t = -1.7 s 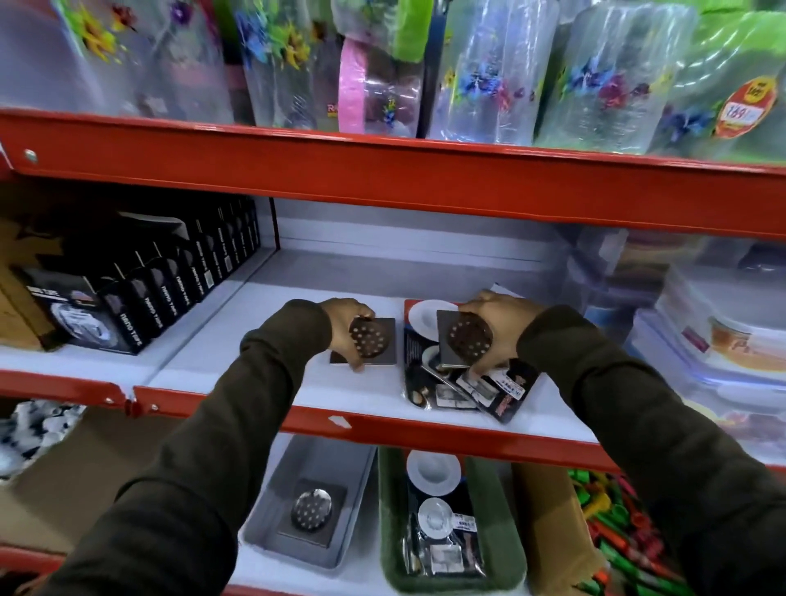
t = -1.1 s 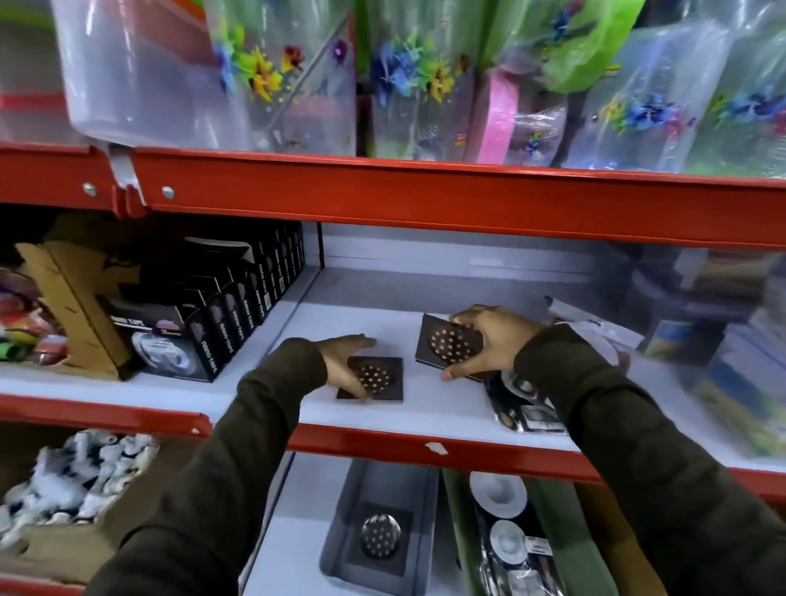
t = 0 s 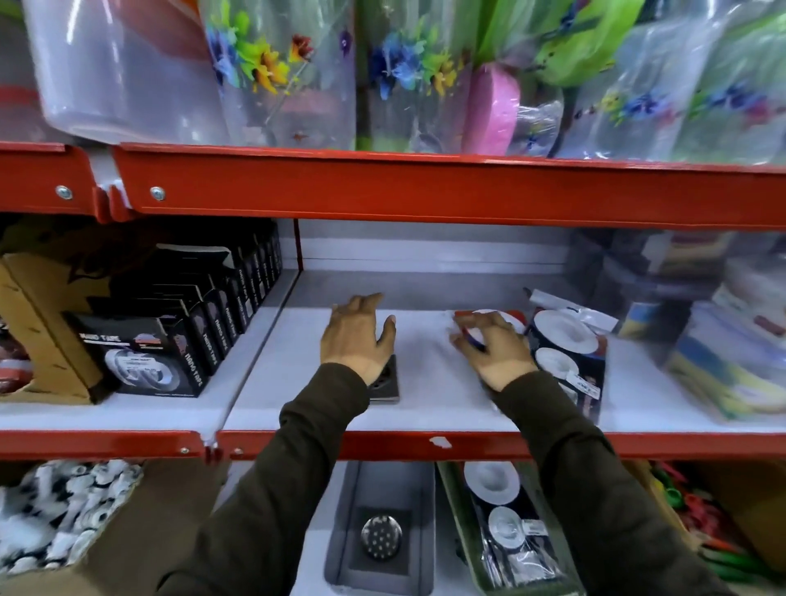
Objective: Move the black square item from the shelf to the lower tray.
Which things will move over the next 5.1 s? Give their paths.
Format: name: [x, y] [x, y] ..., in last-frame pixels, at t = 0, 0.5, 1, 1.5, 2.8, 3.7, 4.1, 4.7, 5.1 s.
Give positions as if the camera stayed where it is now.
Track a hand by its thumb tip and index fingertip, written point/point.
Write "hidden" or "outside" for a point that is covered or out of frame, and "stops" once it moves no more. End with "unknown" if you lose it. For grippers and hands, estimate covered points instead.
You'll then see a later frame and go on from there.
black square drain cover: hidden hidden hidden hidden [336, 391] [336, 391] [355, 382] [381, 410] [370, 531]
black square drain cover: [384, 377] [384, 377] [384, 377] [384, 377] [371, 362] [359, 523] [340, 542] [340, 542] hidden
wrapped white round strainers with hang tab: [565, 350] [563, 348] [513, 346] [548, 359] [543, 352] stops
wrapped white round strainers: [489, 338] [497, 339] hidden hidden [509, 345] stops
left hand: [390, 318]/[379, 296] [524, 356]/[511, 359] [508, 405]/[479, 390] [531, 411]/[515, 402] [318, 393]/[312, 344] [322, 389]/[311, 338] stops
right hand: [453, 335]/[457, 320] [590, 388]/[602, 367] [562, 386]/[560, 359] [608, 420]/[598, 387] [364, 407]/[376, 324] [338, 536]/[348, 497] [357, 403]/[363, 338] [388, 473]/[390, 388] [369, 578]/[386, 528]

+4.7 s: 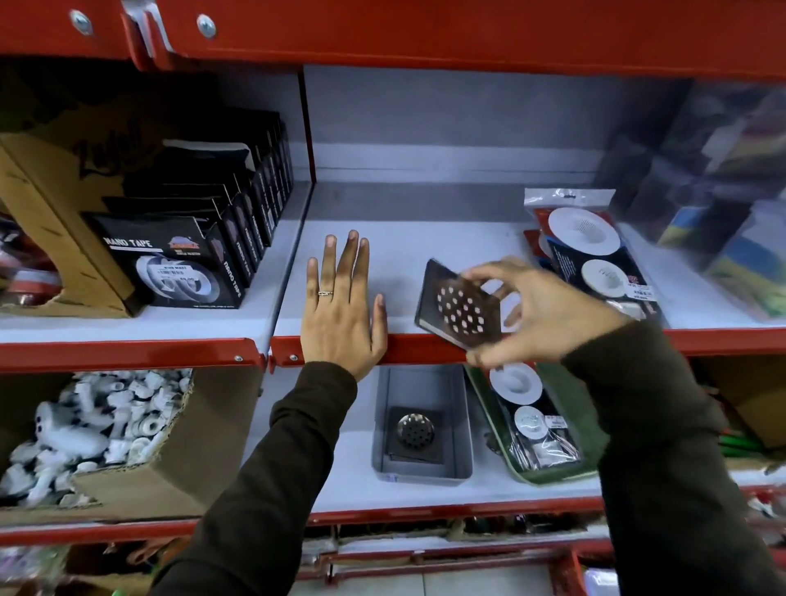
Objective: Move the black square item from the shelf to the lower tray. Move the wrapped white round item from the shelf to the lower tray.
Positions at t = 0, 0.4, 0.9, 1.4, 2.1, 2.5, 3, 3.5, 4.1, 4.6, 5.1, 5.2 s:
black square drain cover: [459, 307] [416, 429] [417, 428] [426, 432] [439, 439] [439, 439] [439, 439] [439, 439] [439, 439] [439, 439] [421, 432] [419, 435]
wrapped white round strainers with hang tab: [593, 256] [593, 256] [593, 256] [593, 256] [632, 451] [566, 433] [614, 445] [614, 445] [614, 445] hidden hidden hidden
wrapped white round strainers: [540, 248] [540, 248] [540, 248] [540, 248] [540, 248] [540, 248] [540, 248] [589, 362] [544, 431] [552, 422] [560, 431] [560, 431]
left hand: [375, 297]/[355, 242] [376, 295]/[356, 242] [380, 298]/[361, 246] [580, 295]/[537, 276] [621, 569]/[609, 544] [549, 491]/[544, 487] [599, 308]/[556, 321] [662, 484]/[635, 456] [572, 506]/[556, 492] [431, 422]/[433, 428] [406, 421]/[391, 429] [406, 432]/[391, 432]
right hand: [473, 366]/[458, 287] [420, 465]/[428, 425] [412, 430]/[418, 408] [662, 290]/[673, 270] [726, 547]/[676, 521] [636, 475]/[620, 461] [675, 311]/[666, 304] [772, 473]/[713, 435] [643, 489]/[624, 465] [539, 418]/[520, 409] [444, 432]/[445, 433] [444, 439]/[441, 442]

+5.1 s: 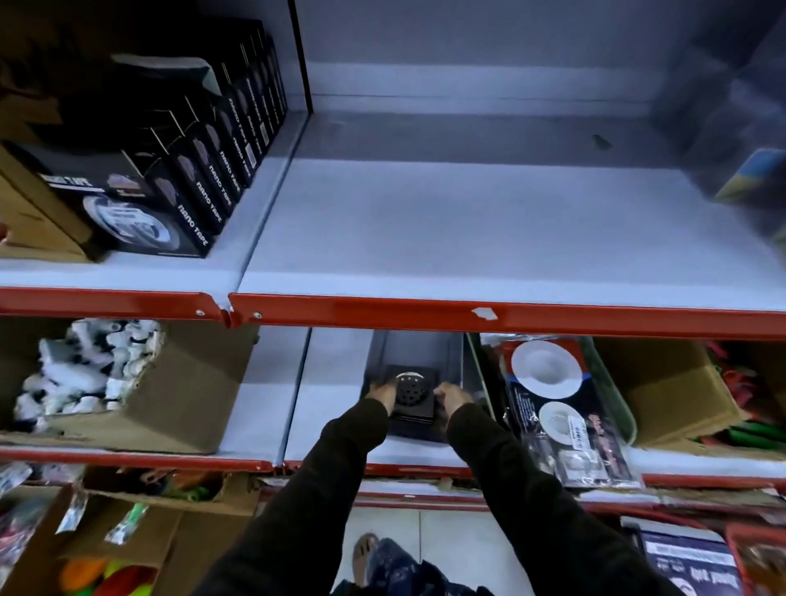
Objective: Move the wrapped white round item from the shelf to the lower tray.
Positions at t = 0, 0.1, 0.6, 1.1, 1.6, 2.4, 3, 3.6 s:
wrapped white round strainers: [559, 406] [559, 406] [559, 406] [559, 406] [549, 407] [548, 386] [555, 386] [561, 410]
left hand: [395, 380]/[382, 386] [395, 391]/[382, 389] [414, 395]/[412, 372] [413, 400]/[429, 344] [533, 417]/[500, 392] [528, 376]/[502, 375] [504, 398]/[480, 367] [492, 509]/[479, 459]
right hand: [433, 395]/[432, 398] [433, 402]/[428, 406] [421, 410]/[423, 391] [429, 412]/[447, 351] [591, 416]/[583, 425] [555, 362]/[555, 360] [575, 398]/[574, 374] [541, 511]/[516, 475]

